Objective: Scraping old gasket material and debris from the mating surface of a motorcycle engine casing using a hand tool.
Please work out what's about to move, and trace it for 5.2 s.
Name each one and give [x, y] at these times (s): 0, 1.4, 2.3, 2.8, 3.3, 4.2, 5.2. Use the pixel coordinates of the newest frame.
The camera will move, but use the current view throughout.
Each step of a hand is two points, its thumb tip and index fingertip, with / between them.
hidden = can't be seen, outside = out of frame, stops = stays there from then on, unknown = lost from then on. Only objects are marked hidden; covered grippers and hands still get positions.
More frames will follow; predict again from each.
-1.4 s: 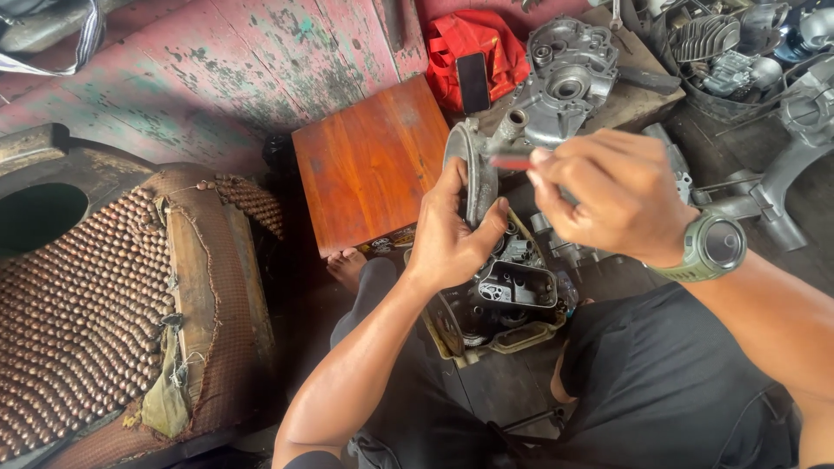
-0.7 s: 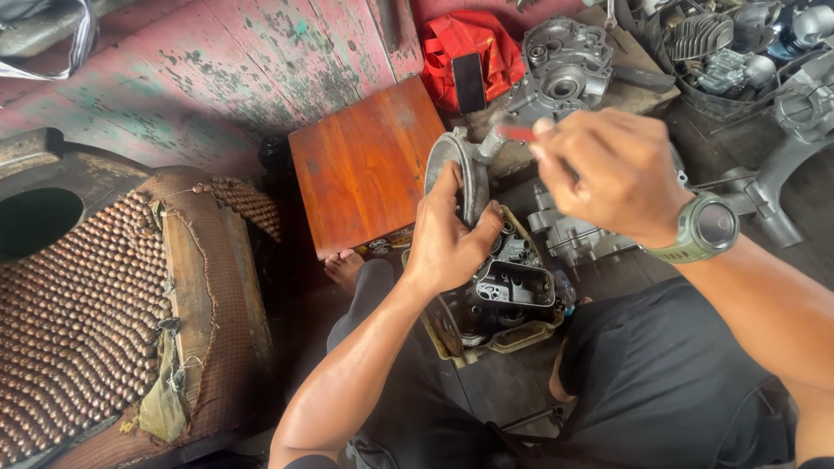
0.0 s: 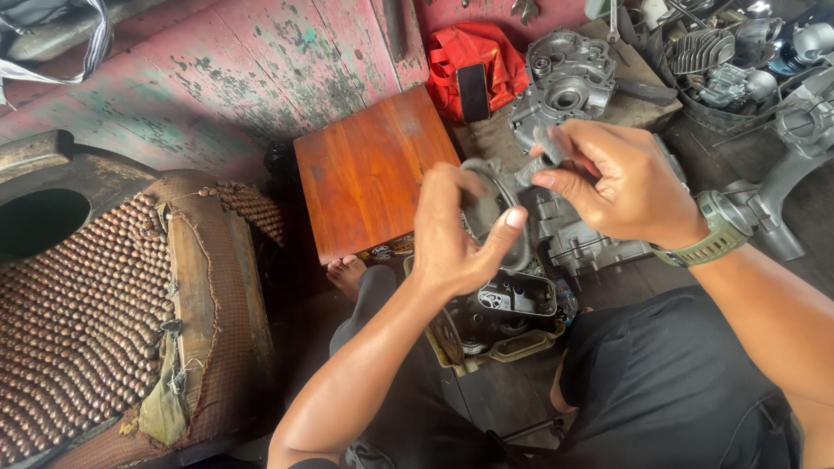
round grey metal engine cover with pipe stubs: [493, 208] [499, 266] [477, 277] stops
thin red-handled scraping tool: [568, 155] [544, 148] [542, 153] [530, 153] [507, 200] [517, 175] [534, 151]
left hand: [518, 213]/[481, 198] [478, 215]/[505, 194] [453, 220]/[506, 206] [451, 213]/[499, 202] [452, 222]/[495, 218] [453, 219]/[499, 208] [453, 224]/[496, 207]
right hand: [539, 177]/[546, 164] [551, 150]/[551, 146] [552, 150]/[555, 154] [538, 151]/[550, 155] [511, 201]/[529, 209] [528, 168]/[548, 183] [546, 145]/[565, 156]

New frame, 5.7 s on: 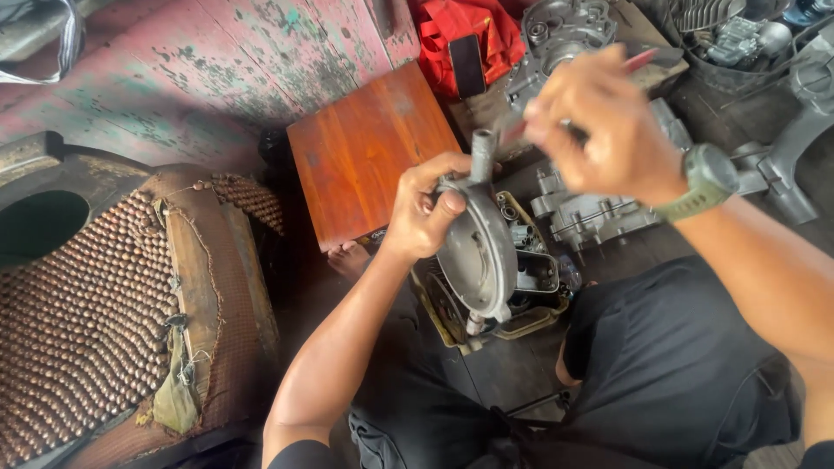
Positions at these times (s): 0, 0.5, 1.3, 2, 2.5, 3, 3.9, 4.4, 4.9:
round grey metal engine cover with pipe stubs: [477, 250] [491, 238] [497, 218] [467, 168] [468, 164] [469, 158] stops
thin red-handled scraping tool: [520, 130] [506, 164] [527, 141] [491, 172] [495, 170] [515, 150] [479, 184] [479, 180] [514, 146]
left hand: [455, 202]/[485, 175] [484, 193]/[484, 160] [506, 206]/[473, 160] [501, 184]/[455, 146] [498, 176]/[451, 149] [505, 173]/[449, 146] [488, 187]/[456, 148] [495, 183]/[454, 146] [500, 167]/[448, 144]
right hand: [533, 121]/[549, 133] [508, 162]/[526, 161] [539, 136]/[557, 141] [497, 177]/[525, 168] [501, 174]/[525, 167] [522, 149]/[551, 147] [480, 186]/[506, 183] [485, 178]/[516, 177] [516, 147]/[552, 145]

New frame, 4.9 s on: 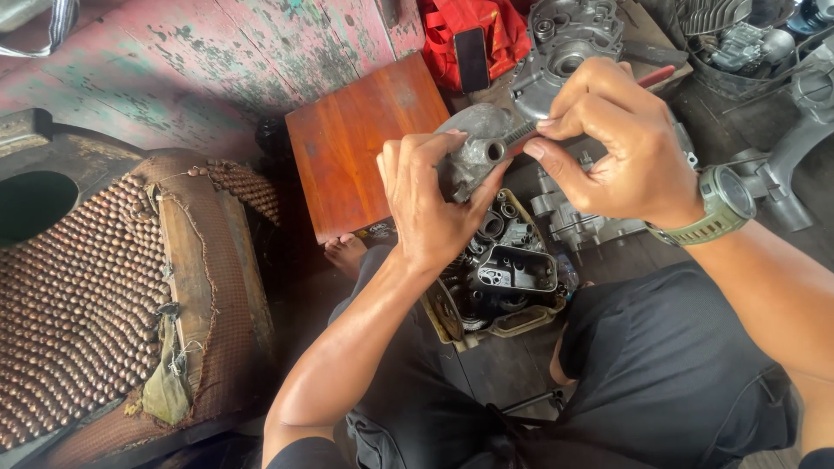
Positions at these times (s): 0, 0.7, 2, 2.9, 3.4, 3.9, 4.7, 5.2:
round grey metal engine cover with pipe stubs: [477, 146] [483, 148] [483, 151] [485, 154] [484, 159] [484, 156] [479, 165] [487, 166]
thin red-handled scraping tool: [526, 142] [499, 174] [522, 146] [528, 140] [520, 153] [522, 154] [514, 148] [518, 159]
left hand: [509, 163]/[458, 137] [509, 175]/[469, 142] [518, 168]/[467, 140] [518, 168]/[468, 142] [519, 173]/[471, 147] [511, 168]/[466, 145] [515, 167]/[468, 145] [520, 174]/[476, 147]
right hand: [529, 143]/[565, 143] [500, 180]/[531, 171] [514, 150]/[550, 153] [536, 143]/[559, 148] [513, 160]/[541, 159] [525, 158]/[549, 160] [508, 153]/[542, 148] [513, 161]/[543, 159]

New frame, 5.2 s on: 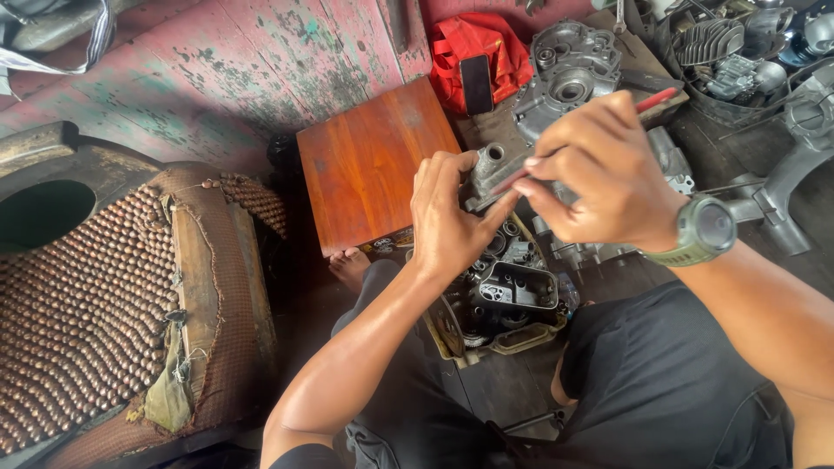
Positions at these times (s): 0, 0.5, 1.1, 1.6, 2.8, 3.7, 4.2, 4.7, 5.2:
round grey metal engine cover with pipe stubs: [490, 182] [511, 199] [523, 227] [523, 233] [517, 252] [501, 261] [498, 261] [494, 260] [473, 264]
thin red-handled scraping tool: [519, 176] [532, 159] [532, 155] [519, 158] [524, 148] [543, 132] [523, 183] [537, 142] [520, 179]
left hand: [521, 190]/[479, 165] [533, 208]/[491, 167] [541, 220]/[498, 176] [535, 219]/[491, 184] [527, 221]/[489, 134] [500, 220]/[485, 146] [496, 220]/[481, 146] [492, 218]/[478, 148] [464, 201]/[490, 149]
right hand: [514, 178]/[542, 176] [536, 153]/[562, 153] [535, 154]/[558, 148] [521, 164]/[538, 150] [534, 156]/[543, 141] [559, 136]/[550, 115] [538, 187]/[531, 177] [549, 146]/[551, 132] [529, 181]/[528, 174]

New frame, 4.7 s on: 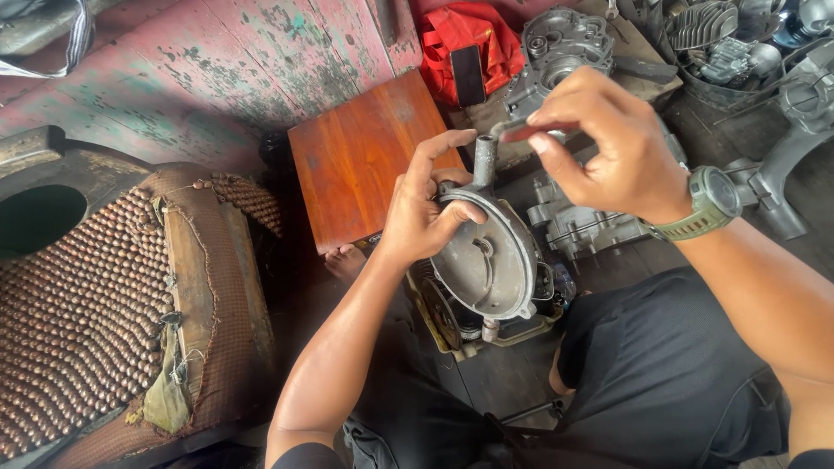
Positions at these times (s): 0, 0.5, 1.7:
round grey metal engine cover with pipe stubs: [483, 254] [463, 259] [411, 229]
thin red-handled scraping tool: [524, 133] [508, 172] [507, 152]
left hand: [480, 211]/[466, 141] [451, 196]/[478, 142] [465, 173]/[457, 122]
right hand: [536, 137]/[538, 122] [517, 174]/[516, 167] [517, 156]/[527, 150]

